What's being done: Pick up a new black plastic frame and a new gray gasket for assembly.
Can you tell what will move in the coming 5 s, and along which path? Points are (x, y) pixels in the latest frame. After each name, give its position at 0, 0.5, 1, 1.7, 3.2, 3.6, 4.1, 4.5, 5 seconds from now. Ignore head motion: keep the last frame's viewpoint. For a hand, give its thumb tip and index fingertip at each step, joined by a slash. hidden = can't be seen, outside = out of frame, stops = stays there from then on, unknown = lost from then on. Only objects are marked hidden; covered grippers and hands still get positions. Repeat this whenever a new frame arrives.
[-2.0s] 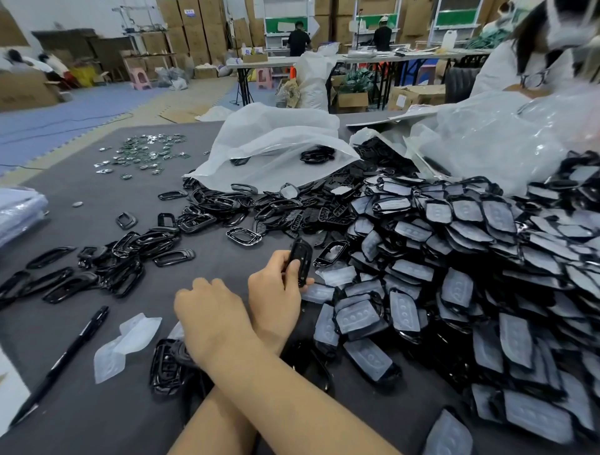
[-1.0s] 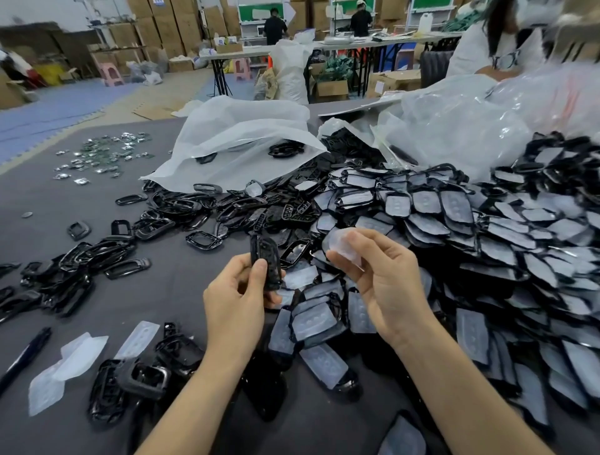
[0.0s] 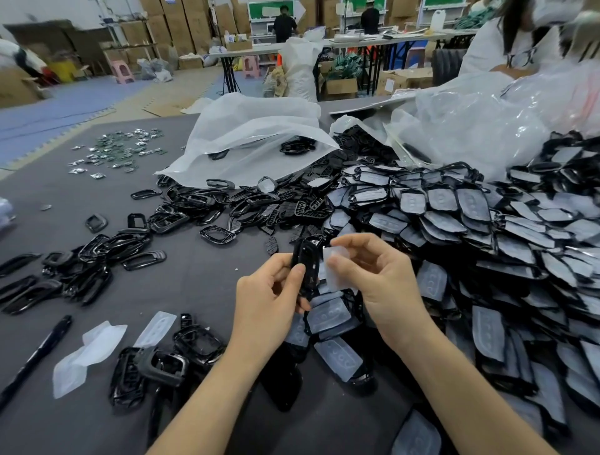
black plastic key fob frame: (307, 263) (313, 265) (312, 262) (324, 272) (326, 281) (328, 280) (324, 278) (325, 271) (327, 271)
translucent gray gasket: (337, 267) (338, 267) (321, 274) (325, 273) (326, 282) (328, 282) (324, 280) (325, 272) (327, 271)
left hand: (298, 264)/(310, 264) (306, 271)/(316, 263) (312, 272)/(321, 262) (321, 278)/(334, 267) (316, 271)/(337, 269) (321, 276)/(336, 267) (318, 269)/(330, 272) (309, 264)/(325, 266) (318, 266)/(326, 259)
right hand: (326, 259)/(330, 248) (331, 254)/(335, 254) (324, 263)/(326, 260) (329, 258)/(337, 261) (329, 265)/(328, 268) (327, 260)/(329, 270) (327, 256)/(331, 270) (334, 250)/(337, 264) (339, 250)/(334, 254)

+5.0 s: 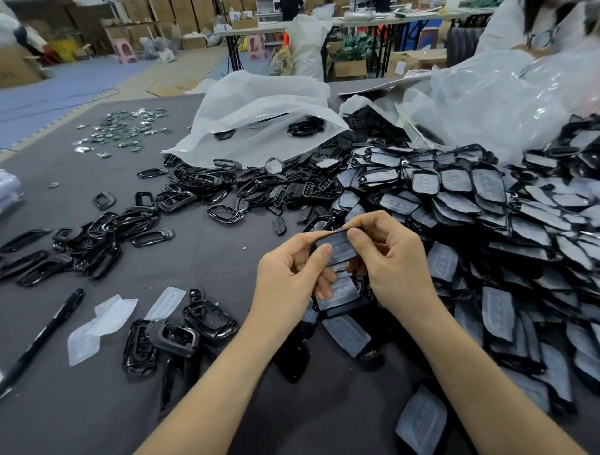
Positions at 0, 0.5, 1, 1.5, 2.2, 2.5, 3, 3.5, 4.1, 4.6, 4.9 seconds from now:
black plastic key fob frame: (337, 250) (338, 252) (338, 255) (348, 259) (339, 251) (340, 251) (334, 248) (340, 237) (339, 234) (524, 200) (527, 212)
translucent gray gasket: (337, 250) (338, 252) (338, 255) (351, 256) hidden hidden hidden hidden hidden hidden hidden
left hand: (327, 245)/(335, 237) (319, 242)/(336, 242) (333, 261)/(350, 234) (348, 263)/(357, 243) (326, 243)/(342, 236) (325, 244)/(343, 240) (320, 243)/(336, 239) (325, 246)/(339, 224) (322, 243)/(336, 222) (221, 233)/(220, 205) (193, 260)/(183, 238)
right hand: (348, 229)/(344, 232) (348, 230)/(344, 235) (348, 233)/(346, 237) (355, 238)/(357, 242) (352, 238)/(350, 248) (353, 233)/(367, 250) (350, 237)/(354, 251) (363, 223)/(360, 236) (362, 219)/(354, 228) (498, 169)/(506, 160) (489, 191)/(494, 187)

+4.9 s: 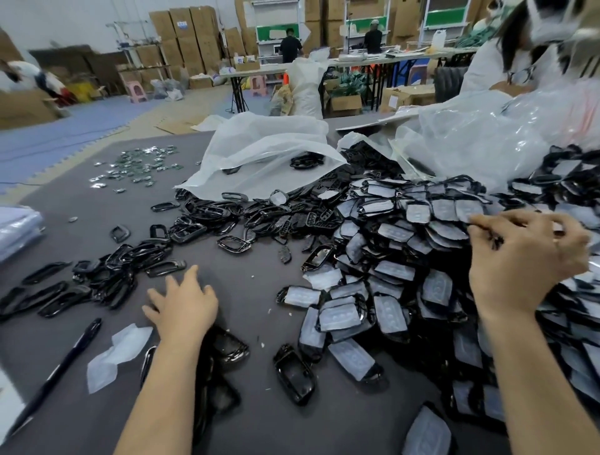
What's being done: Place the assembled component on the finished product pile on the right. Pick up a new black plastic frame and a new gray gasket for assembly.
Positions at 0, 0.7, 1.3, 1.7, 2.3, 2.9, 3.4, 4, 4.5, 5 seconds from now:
black plastic key fob frame: (511, 238) (515, 258) stops
black plastic key fob frame: hidden hidden hidden hidden hidden (304, 256) (304, 256) (287, 266) (295, 257) (296, 260)
black plastic key fob frame: hidden hidden (303, 278) (309, 260) (332, 273) (308, 292) stops
left hand: (205, 288)/(195, 267) (296, 252)/(266, 242) (284, 268)/(281, 265) (313, 265)/(316, 263) (326, 277)/(347, 271) (309, 276)/(308, 254) (304, 268)/(301, 252) (289, 266)/(280, 279) (296, 258)/(299, 239) (296, 262)/(299, 245)
right hand: (477, 219)/(481, 216) (433, 224)/(424, 217) (429, 231)/(416, 221) (350, 257)/(345, 239) (373, 248)/(373, 240) (378, 254)/(370, 251) (364, 255)/(361, 252) (364, 255)/(372, 254) (357, 264)/(360, 258) (367, 253)/(369, 250)

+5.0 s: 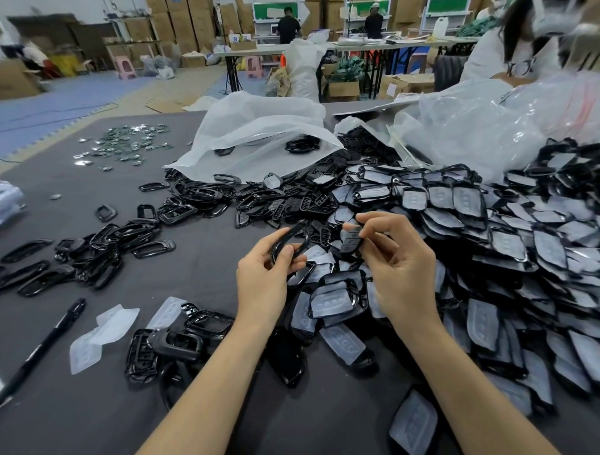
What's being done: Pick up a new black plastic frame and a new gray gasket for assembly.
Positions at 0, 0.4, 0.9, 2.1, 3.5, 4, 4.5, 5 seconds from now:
black plastic key fob frame: (289, 243) (290, 244) (290, 243) (337, 253) (330, 259) (278, 241) (288, 248) (298, 248)
small dark button insert: (351, 238) (350, 238) (355, 237) (341, 253) (332, 258) (280, 240) (288, 247) (298, 248)
translucent gray gasket: (167, 314) (167, 314) (167, 314) (167, 314) (167, 314) (167, 314) (159, 317) (241, 217)
left hand: (288, 245)/(293, 228) (290, 245)/(293, 227) (291, 247)/(292, 227) (332, 268)/(337, 238) (326, 269)/(334, 254) (274, 240)/(273, 240) (283, 245)/(286, 242) (287, 249)/(289, 246)
right hand: (362, 237)/(364, 233) (358, 240)/(361, 236) (361, 235)/(365, 234) (351, 242)/(358, 244) (335, 258)/(328, 246) (203, 265)/(188, 263) (184, 289)/(174, 291) (242, 228)/(245, 225)

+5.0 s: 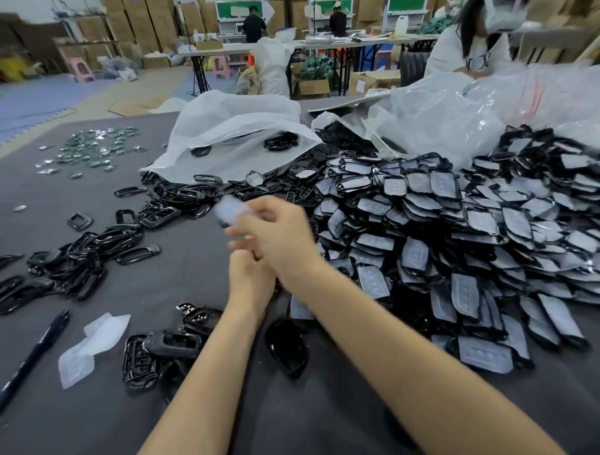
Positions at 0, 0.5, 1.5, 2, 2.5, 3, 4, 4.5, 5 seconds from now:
black plastic key fob frame: (288, 241) (299, 240) (307, 243) (315, 247) (315, 250) (319, 249) (333, 251) stops
small dark button insert: (288, 240) (299, 239) (307, 241) hidden hidden hidden hidden hidden hidden
translucent gray gasket: (232, 211) (352, 223) (353, 231) (331, 232) (331, 242) (326, 248) (331, 248) (336, 244) (336, 247)
left hand: (277, 243)/(279, 240) (295, 236)/(300, 231) (306, 242)/(311, 235) (316, 241)/(322, 234) (316, 245)/(320, 240) (323, 244)/(324, 239) (336, 247)/(337, 236) (337, 254)/(342, 234) (327, 247)/(338, 235)
right hand: (232, 224)/(236, 220) (342, 223)/(342, 230) (338, 235)/(363, 245) (324, 233)/(332, 218) (326, 233)/(323, 225) (322, 239)/(327, 240) (323, 231)/(328, 230) (331, 230)/(336, 217) (329, 232)/(328, 223)

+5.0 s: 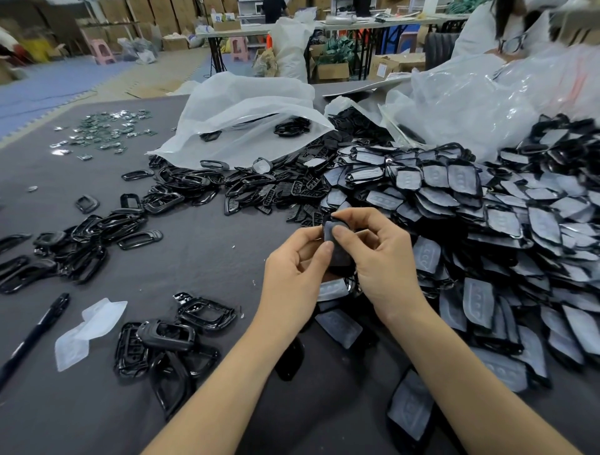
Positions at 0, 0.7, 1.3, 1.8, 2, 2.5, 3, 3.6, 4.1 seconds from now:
black plastic key fob frame: (338, 244) (327, 243) (325, 242) (323, 239) (324, 241) (333, 249) (335, 236) (341, 231) (337, 227)
translucent gray gasket: (338, 244) (327, 243) (325, 242) (323, 239) (324, 241) (338, 246) hidden hidden hidden
left hand: (330, 243)/(341, 231) (321, 237)/(322, 226) (308, 227)/(320, 232) (311, 239)/(317, 219) (311, 240)/(319, 217) (325, 258)/(340, 236) (322, 241)/(340, 232) (326, 242)/(343, 227) (319, 240)/(336, 228)
right hand: (333, 227)/(330, 217) (334, 225)/(338, 226) (340, 223)/(336, 230) (337, 230)/(335, 225) (338, 233)/(337, 229) (346, 235)/(341, 234) (356, 212)/(347, 222) (365, 203)/(353, 219) (361, 207)/(360, 220)

